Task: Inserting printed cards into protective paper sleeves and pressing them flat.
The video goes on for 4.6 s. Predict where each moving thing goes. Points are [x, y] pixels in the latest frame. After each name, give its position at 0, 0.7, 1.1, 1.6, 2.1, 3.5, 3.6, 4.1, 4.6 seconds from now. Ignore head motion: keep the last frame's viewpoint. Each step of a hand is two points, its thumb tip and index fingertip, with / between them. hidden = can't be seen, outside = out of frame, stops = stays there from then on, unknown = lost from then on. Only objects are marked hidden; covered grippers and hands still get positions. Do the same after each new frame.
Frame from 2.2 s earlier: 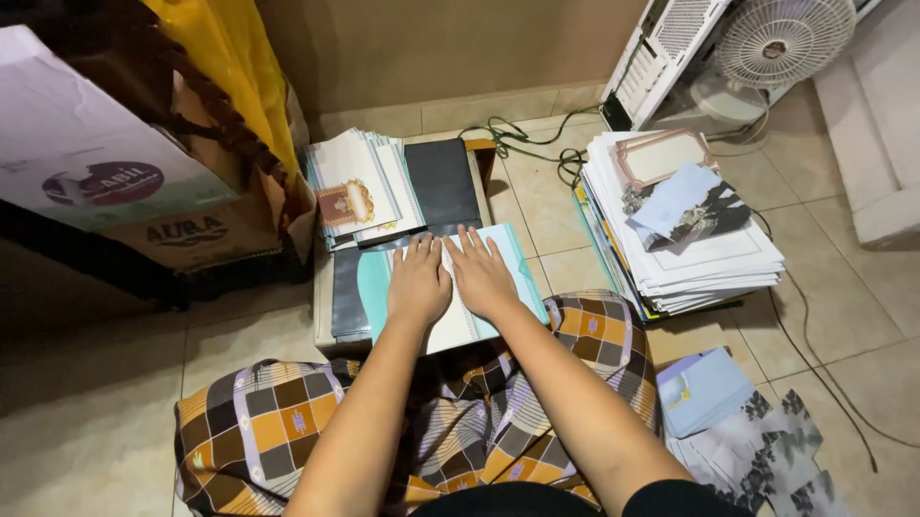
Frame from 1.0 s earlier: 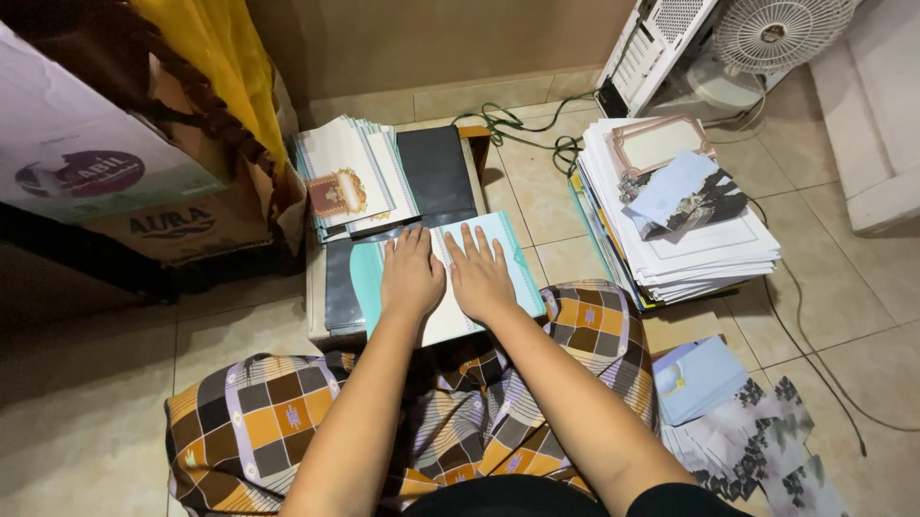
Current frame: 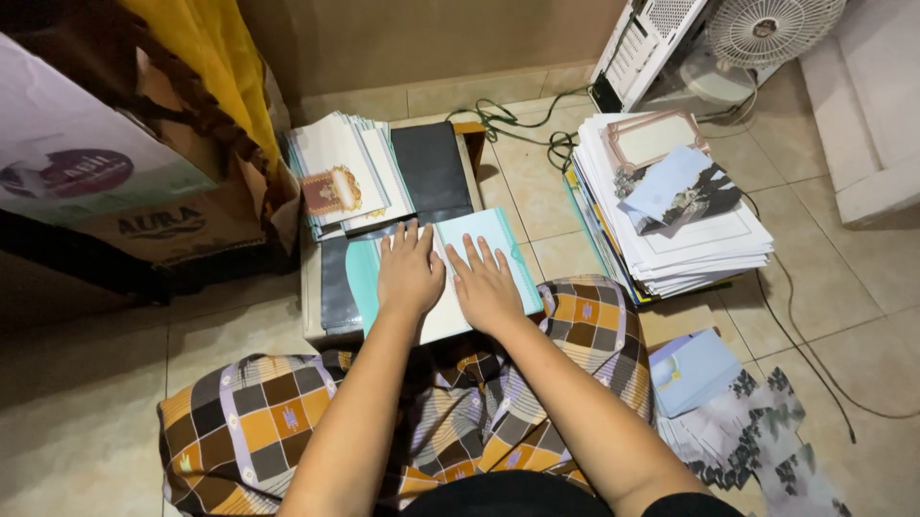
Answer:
right hand: [458, 275]/[449, 248] [460, 275]/[453, 248] [458, 272]/[452, 245] [454, 267]/[447, 240] [450, 264]/[444, 238] [451, 265]/[434, 237] [454, 274]/[437, 247] [442, 260]/[437, 230] [450, 283]/[445, 251]

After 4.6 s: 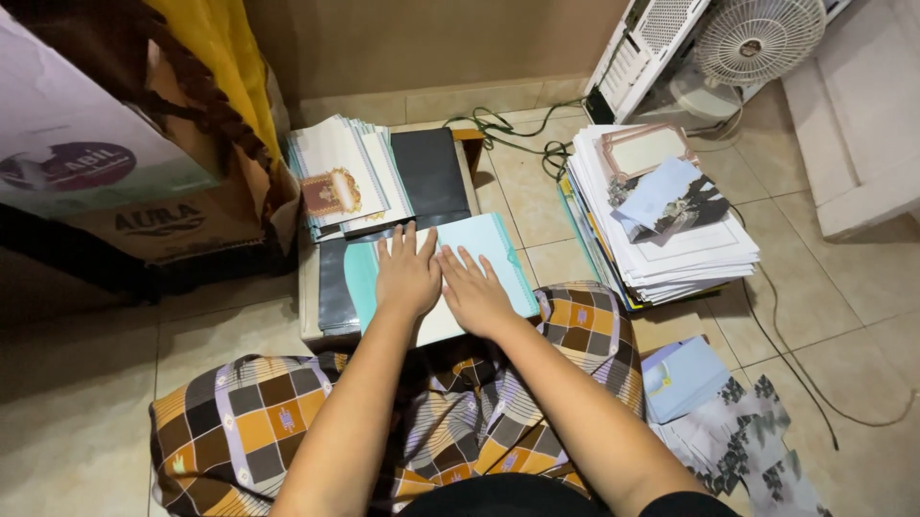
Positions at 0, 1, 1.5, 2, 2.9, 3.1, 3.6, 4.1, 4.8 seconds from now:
teal and cream folding card with brown ornament: [417, 290] [405, 282] [404, 290] [406, 290] [404, 289] [404, 288] [408, 280] [420, 289] [400, 301]
left hand: [434, 259]/[432, 234] [426, 298]/[435, 271] [421, 294]/[427, 269] [426, 300]/[427, 270] [443, 354]/[438, 281] [442, 352]/[433, 285] [393, 295]/[410, 298] [399, 283]/[351, 234] [409, 282]/[408, 258]
right hand: [445, 287]/[440, 255] [449, 292]/[455, 265] [442, 290]/[455, 273] [472, 272]/[447, 272] [460, 276]/[447, 273] [471, 270]/[447, 273] [426, 326]/[424, 246] [455, 275]/[455, 251] [430, 312]/[423, 276]

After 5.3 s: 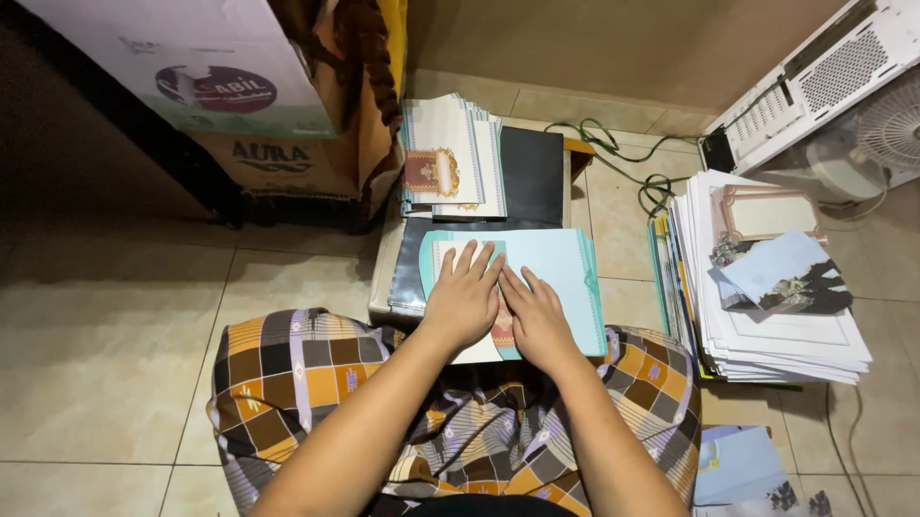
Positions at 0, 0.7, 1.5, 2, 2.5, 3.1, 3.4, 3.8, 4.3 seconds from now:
left hand: [494, 289]/[501, 258] [493, 285]/[496, 254] [503, 274]/[507, 243] [503, 276]/[506, 246] [504, 283]/[507, 252] [499, 281]/[506, 248] [498, 278]/[503, 247] [494, 275]/[496, 240] [495, 275]/[497, 240]
right hand: [521, 312]/[497, 277] [517, 309]/[501, 273] [521, 324]/[516, 290] [522, 311]/[516, 278] [518, 278]/[516, 249] [520, 296]/[515, 263] [517, 292]/[511, 259] [523, 311]/[506, 274] [523, 332]/[517, 298]

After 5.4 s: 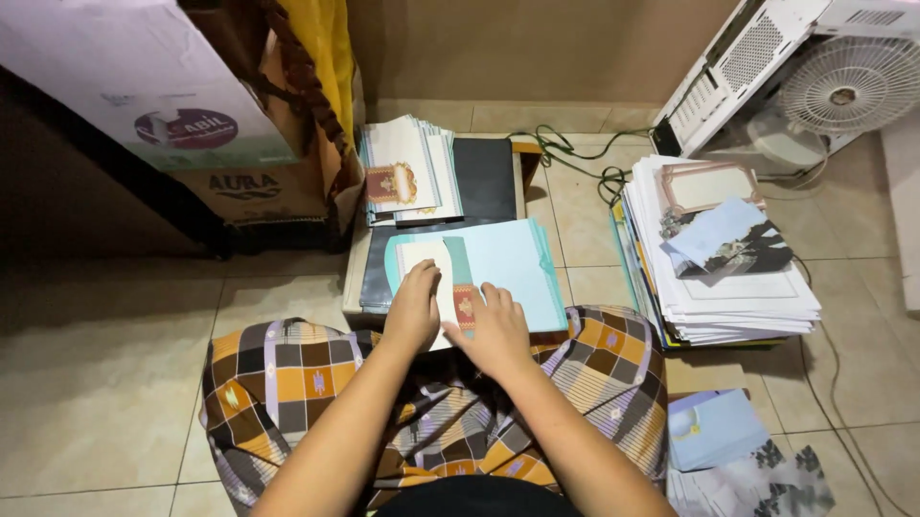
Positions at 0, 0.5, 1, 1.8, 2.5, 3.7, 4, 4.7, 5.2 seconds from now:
teal and cream folding card with brown ornament: [441, 292] [444, 283] [433, 292] [436, 295] [434, 292] [431, 293] [424, 302] [400, 142] [402, 166]
teal and cream folding card with brown ornament: [503, 273] [503, 273] [503, 273] [503, 273] [503, 273] [503, 273] [503, 273] [503, 273] [477, 287]
left hand: [429, 290]/[439, 270] [459, 272]/[466, 259] [450, 276]/[456, 255] [451, 279]/[444, 250] [447, 276]/[439, 248] [449, 285]/[444, 256] [501, 346]/[470, 314] [386, 178]/[385, 149] [469, 246]/[467, 236]
right hand: [445, 324]/[473, 293] [485, 306]/[489, 262] [464, 311]/[459, 287] [477, 316]/[465, 284] [471, 300]/[458, 272] [472, 311]/[461, 281] [515, 286]/[504, 269] [500, 298]/[488, 284] [524, 285]/[516, 276]

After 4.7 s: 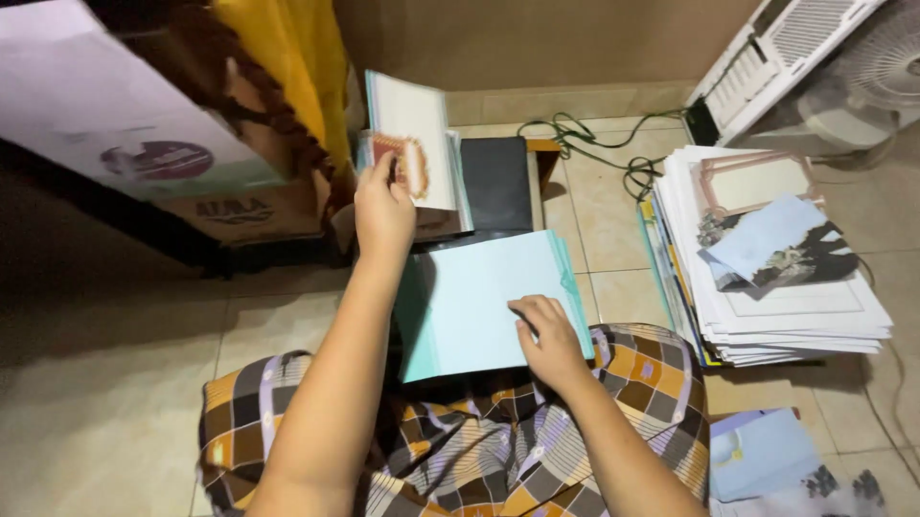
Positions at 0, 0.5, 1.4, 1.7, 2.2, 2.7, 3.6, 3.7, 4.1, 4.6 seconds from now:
teal and cream folding card with brown ornament: [410, 146] [413, 170] stops
teal and cream folding card with brown ornament: [486, 306] [497, 291] [493, 305] [455, 312] [449, 313] [448, 321] [462, 317] [464, 312] [466, 318] [467, 321]
left hand: [394, 189]/[393, 156] [488, 259]/[485, 248] [480, 285]/[487, 287] [418, 266]/[416, 236] [485, 283]/[489, 255] [483, 283]/[486, 253] [495, 280]/[497, 248] [494, 290]/[496, 257] [490, 282]/[489, 248] [487, 276]/[487, 243]
right hand: [522, 321]/[508, 305] [549, 307]/[539, 297] [579, 308]/[549, 286] [499, 333]/[494, 303] [520, 338]/[502, 302] [512, 304]/[498, 270] [516, 324]/[504, 293] [512, 304]/[500, 273] [515, 316]/[505, 284] [512, 330]/[507, 296]

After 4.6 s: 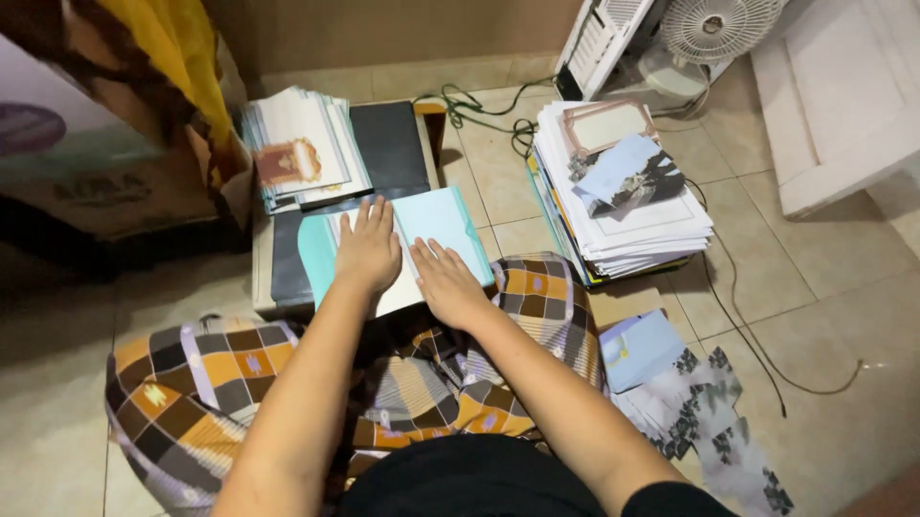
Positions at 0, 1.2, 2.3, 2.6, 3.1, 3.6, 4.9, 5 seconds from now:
teal and cream folding card with brown ornament: [367, 261] [368, 267] [384, 269] [371, 265] [372, 259] [370, 263] [374, 262] [367, 267]
left hand: [392, 235]/[387, 207] [393, 253]/[390, 223] [408, 265]/[404, 235] [398, 250]/[397, 222] [398, 257]/[394, 226] [377, 261]/[375, 230] [367, 247]/[370, 221] [365, 239]/[360, 211]
right hand: [421, 276]/[412, 248] [421, 260]/[399, 237] [422, 250]/[410, 222] [421, 263]/[410, 238] [408, 233]/[397, 208] [417, 296]/[427, 264] [422, 278]/[415, 250] [400, 285]/[401, 277]

